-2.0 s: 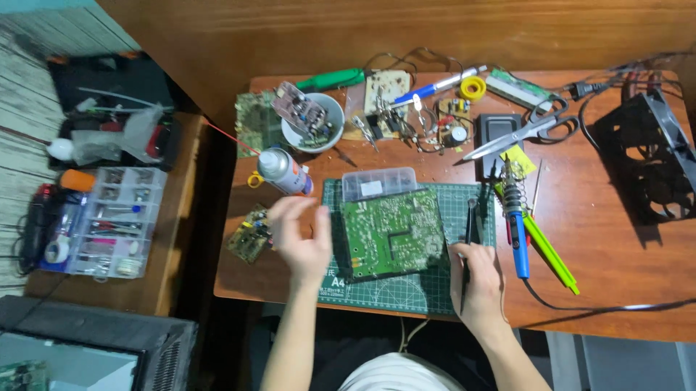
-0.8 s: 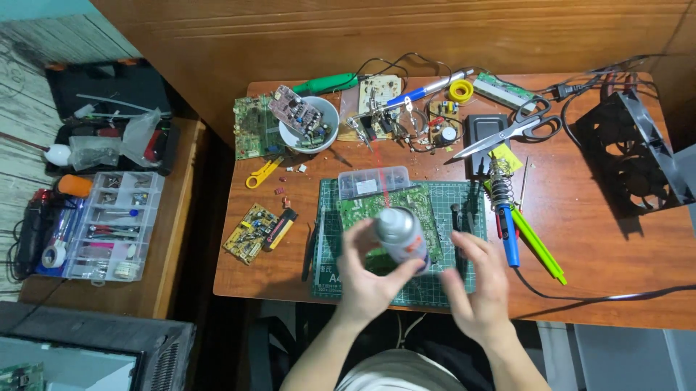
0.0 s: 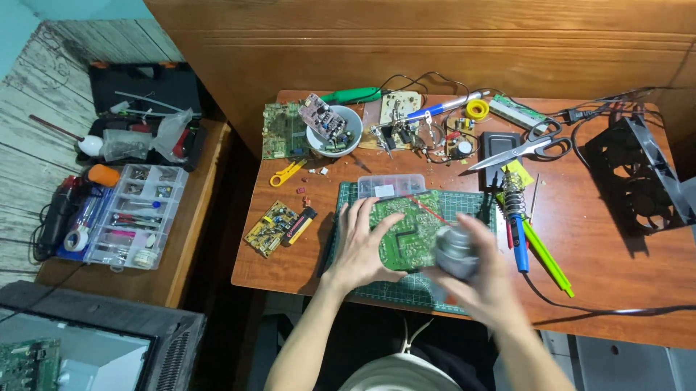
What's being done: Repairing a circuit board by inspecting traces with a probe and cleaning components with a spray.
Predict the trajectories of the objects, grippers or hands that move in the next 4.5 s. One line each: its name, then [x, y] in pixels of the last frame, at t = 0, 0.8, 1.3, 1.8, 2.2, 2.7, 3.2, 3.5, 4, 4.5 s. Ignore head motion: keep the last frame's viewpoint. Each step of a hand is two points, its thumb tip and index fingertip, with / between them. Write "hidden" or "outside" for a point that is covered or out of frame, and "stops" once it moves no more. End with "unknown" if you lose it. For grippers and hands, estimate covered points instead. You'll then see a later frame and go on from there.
spray can with red straw: [455, 258] [454, 267] [464, 290] [465, 289] [460, 297] [459, 301] [476, 290] [473, 227] [466, 162] [467, 159]
large green circuit board: [402, 231] [381, 207] [382, 207] [381, 208] [383, 208] [383, 208] [386, 209] [386, 211] [389, 212] [394, 216]
left hand: [413, 277]/[402, 214] [386, 245]/[373, 208] [386, 246]/[376, 210] [385, 246]/[377, 210] [386, 245]/[378, 210] [387, 245]/[377, 211] [388, 247]/[378, 211] [394, 248]/[381, 210] [394, 251]/[383, 212] [395, 255]/[387, 216]
right hand: [428, 279]/[456, 219] [434, 277]/[437, 238] [446, 292]/[452, 261] [447, 291]/[455, 262] [443, 299]/[450, 270] [443, 303]/[449, 273] [454, 289]/[473, 259] [446, 232]/[493, 196] [449, 161]/[486, 128] [454, 232]/[465, 208]

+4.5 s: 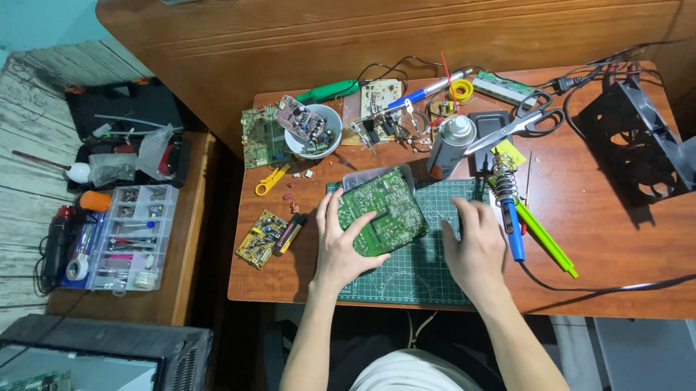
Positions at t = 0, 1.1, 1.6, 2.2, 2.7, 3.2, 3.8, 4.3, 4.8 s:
thin black brush: hidden [443, 263] [460, 268] [450, 274] [455, 277] [456, 267] [460, 269] [459, 266] [452, 271]
right hand: [445, 223]/[453, 198] [425, 259]/[428, 243] [446, 249]/[441, 259] [439, 254]/[432, 266] [445, 256]/[440, 265] [436, 256]/[432, 250] [442, 258]/[433, 256] [442, 256]/[436, 259] [435, 258]/[431, 259]

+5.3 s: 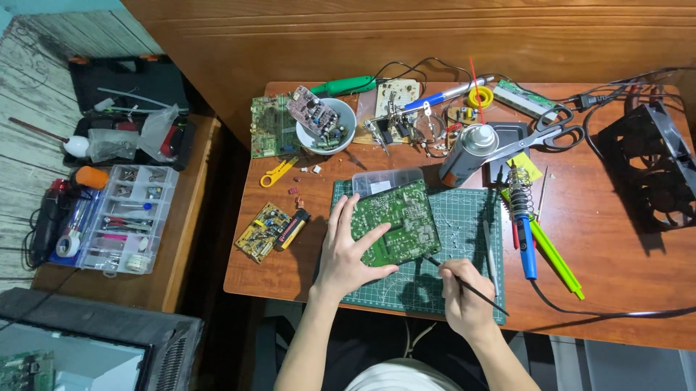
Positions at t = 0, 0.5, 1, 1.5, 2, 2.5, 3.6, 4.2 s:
thin black brush: [467, 286] [463, 285] [465, 282] [461, 282] [454, 281] [451, 284] [458, 284] [460, 280]
right hand: [449, 272]/[439, 273] [443, 272]/[435, 275] [445, 268]/[441, 269] [444, 270]/[435, 268] [437, 269]/[432, 261] [440, 275]/[430, 268] [447, 273]/[436, 272] [448, 269]/[438, 269]

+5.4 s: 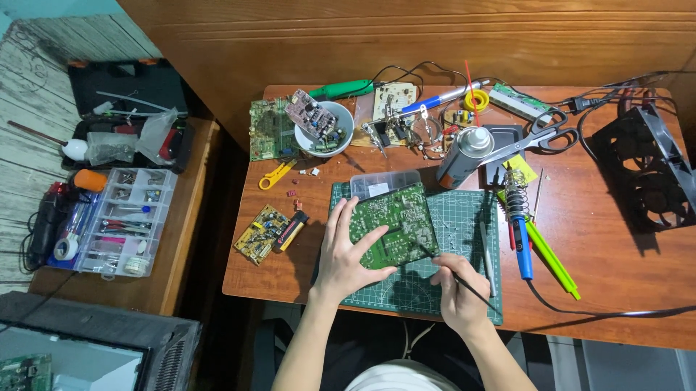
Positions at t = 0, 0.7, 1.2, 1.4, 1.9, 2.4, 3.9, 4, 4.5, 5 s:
thin black brush: [457, 278] [452, 280] [453, 283] [454, 287] [449, 291] [449, 295] [446, 291] [450, 294] [446, 295] [452, 297]
right hand: [445, 271]/[435, 261] [440, 272]/[429, 264] [440, 269]/[431, 266] [441, 273]/[433, 267] [440, 278]/[429, 272] [439, 282]/[425, 279] [435, 277]/[423, 277] [440, 282]/[428, 286] [436, 282]/[424, 282] [442, 284]/[429, 289]

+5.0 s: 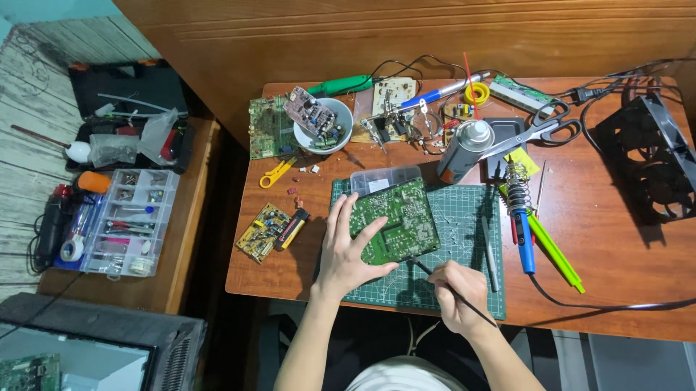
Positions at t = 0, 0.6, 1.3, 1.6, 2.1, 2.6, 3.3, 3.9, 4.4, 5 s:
thin black brush: [454, 292] [446, 292] [450, 292] [453, 294] [449, 289] [455, 289] [441, 287] [457, 289] [453, 289] [440, 265]
left hand: [395, 261]/[385, 219] [395, 260]/[385, 224] [395, 259]/[385, 226] [395, 260]/[385, 225] [394, 259]/[386, 225] [394, 260]/[385, 226] [395, 260]/[385, 225] [399, 260]/[392, 221] [401, 260]/[396, 222] [410, 267]/[395, 215]
right hand: [443, 279]/[431, 285] [432, 285]/[424, 281] [439, 280]/[428, 281] [442, 280]/[430, 282] [438, 277]/[429, 282] [446, 277]/[434, 282] [425, 281]/[419, 280] [443, 274]/[429, 279] [437, 278]/[425, 278] [431, 259]/[423, 248]

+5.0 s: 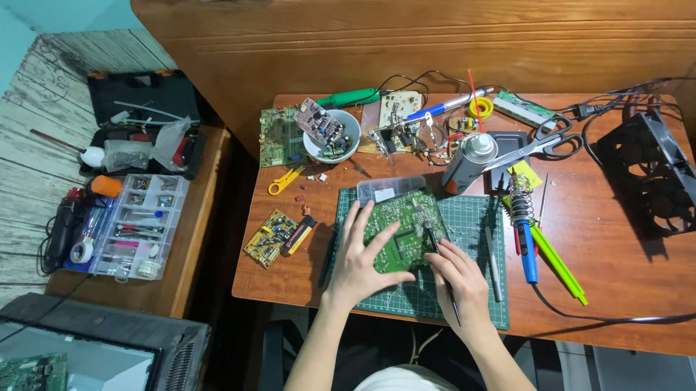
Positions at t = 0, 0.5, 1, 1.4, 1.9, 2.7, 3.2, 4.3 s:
thin black brush: [444, 274] [444, 274] [442, 274] [448, 279] [461, 285] [460, 292] [457, 287] [469, 288]
left hand: [414, 275]/[400, 223] [348, 246]/[339, 225] [366, 250]/[346, 224] [396, 270]/[380, 231] [385, 264]/[375, 230] [385, 264]/[378, 232] stops
right hand: [435, 267]/[427, 257] [435, 266]/[427, 256] [435, 266]/[427, 256] [433, 275]/[430, 257] [445, 271]/[446, 263] [443, 280]/[434, 270] [443, 275]/[432, 268] [451, 274]/[439, 273]

